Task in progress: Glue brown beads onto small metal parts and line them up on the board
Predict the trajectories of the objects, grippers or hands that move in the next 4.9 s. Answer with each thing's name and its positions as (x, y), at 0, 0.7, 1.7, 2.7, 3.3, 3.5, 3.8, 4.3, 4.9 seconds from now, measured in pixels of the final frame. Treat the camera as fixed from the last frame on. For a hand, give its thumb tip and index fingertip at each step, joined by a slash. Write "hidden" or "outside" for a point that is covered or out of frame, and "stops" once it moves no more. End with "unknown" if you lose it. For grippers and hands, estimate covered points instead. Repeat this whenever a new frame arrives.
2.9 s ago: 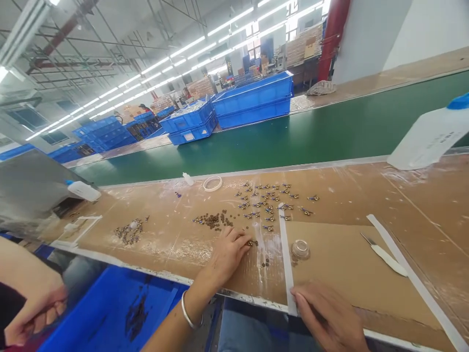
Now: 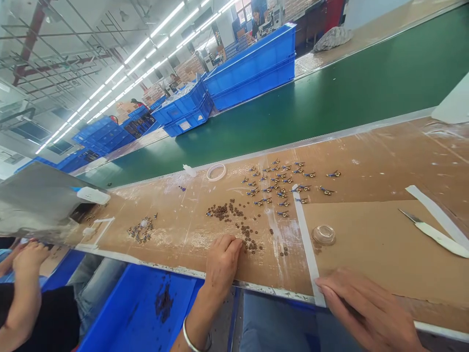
thin metal tweezers: (353, 311) (354, 309) (355, 312) (354, 311) (357, 311) (360, 312) (363, 314) hidden hidden
small blue and gold metal part: (212, 230) (227, 239) (227, 239) (226, 239) (237, 250) (250, 254) (277, 250) (308, 240) (228, 236)
left hand: (239, 241)/(242, 242) (252, 265)/(263, 259) (259, 266)/(267, 259) (226, 241)/(228, 236) (236, 252)/(231, 246) (248, 258)/(242, 252) (271, 251)/(265, 252) (302, 240)/(286, 246) (228, 237)/(221, 236)
right hand: (330, 285)/(318, 285) (331, 284)/(320, 285) (329, 285)/(319, 284) (331, 287)/(322, 288) (334, 285)/(325, 287) (334, 286)/(325, 285) (335, 286)/(327, 290) (337, 286)/(331, 290) (347, 292)/(336, 294)

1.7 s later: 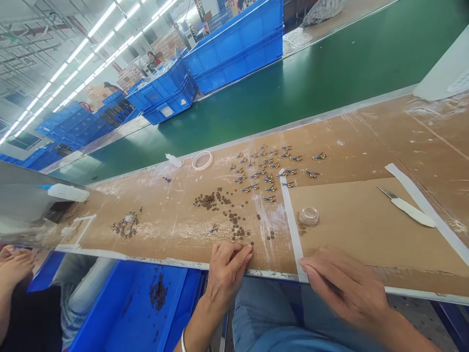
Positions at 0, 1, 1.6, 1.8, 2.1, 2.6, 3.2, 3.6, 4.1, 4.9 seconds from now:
batch of small metal parts with beads: (268, 169) (268, 169) (268, 169) (268, 169) (268, 169) (268, 169) (268, 169) (268, 169) (269, 167) (272, 109)
small blue and gold metal part: (213, 230) (213, 230) (222, 239) (232, 243) (256, 238) (282, 226) (211, 227) hidden hidden hidden
left hand: (246, 253)/(253, 246) (213, 231)/(215, 226) (222, 242)/(218, 236) (233, 247)/(227, 241) (255, 238)/(250, 240) (285, 225)/(270, 231) (214, 227)/(208, 226) (235, 201)/(230, 185) (275, 192)/(264, 156) (271, 111)/(268, 102)
right hand: (311, 265)/(301, 265) (313, 267)/(304, 269) (316, 265)/(307, 268) (315, 265)/(307, 266) (316, 266)/(309, 270) (318, 266)/(312, 270) (327, 271)/(316, 274) (333, 183)/(330, 154) (285, 196)/(275, 155) (277, 112)/(275, 104)

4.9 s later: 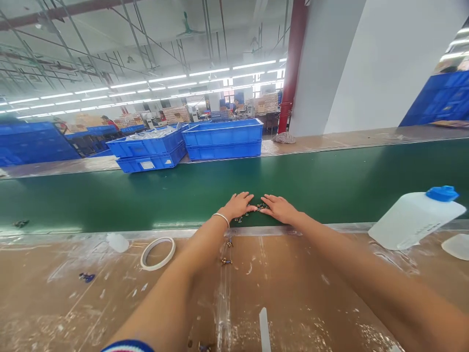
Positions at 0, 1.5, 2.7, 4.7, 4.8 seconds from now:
batch of small metal parts with beads: (256, 207) (339, 239) stops
left hand: (256, 208)/(253, 197) (212, 343)/(216, 351) outside unknown
right hand: (261, 210)/(259, 201) outside unknown

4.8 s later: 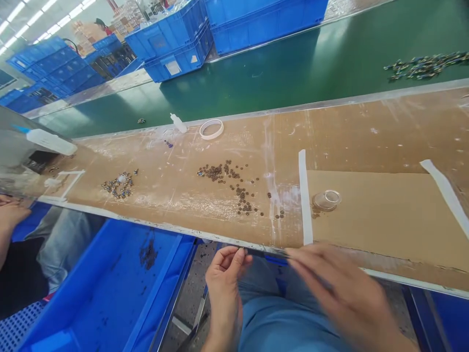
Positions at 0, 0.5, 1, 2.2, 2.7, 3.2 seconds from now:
white-handled craft knife: (361, 270) (260, 252) (257, 253) (284, 261) (295, 276) (298, 276)
small blue and gold metal part: (243, 248) (236, 245) (236, 244) (245, 257) (267, 269) (286, 281)
left hand: (245, 248)/(237, 249) (241, 245)/(236, 248) (242, 244)/(237, 249) (249, 257)/(242, 259) (264, 272)/(256, 268) (278, 280)/(269, 277)
right hand: (302, 265)/(286, 256) (256, 249)/(252, 254) (253, 248)/(250, 252) (277, 256)/(274, 260) (274, 272)/(264, 277) (281, 270)/(278, 284)

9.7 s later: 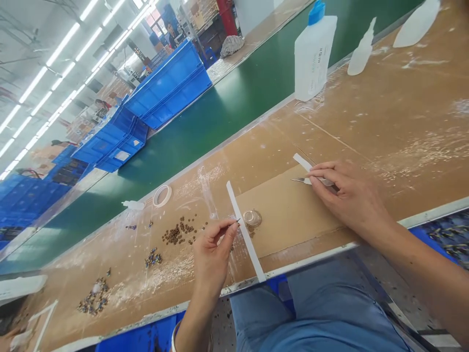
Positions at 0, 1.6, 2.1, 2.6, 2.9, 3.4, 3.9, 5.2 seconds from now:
small blue and gold metal part: (237, 221) (201, 267) (209, 262) (215, 258) (216, 257) (217, 256) hidden (222, 176)
left hand: (237, 225)/(237, 222) (203, 271)/(200, 268) (211, 264)/(212, 263) (215, 257)/(217, 260) (216, 257)/(218, 260) (217, 256)/(218, 259) (216, 254)/(221, 258) (151, 255)/(155, 255)

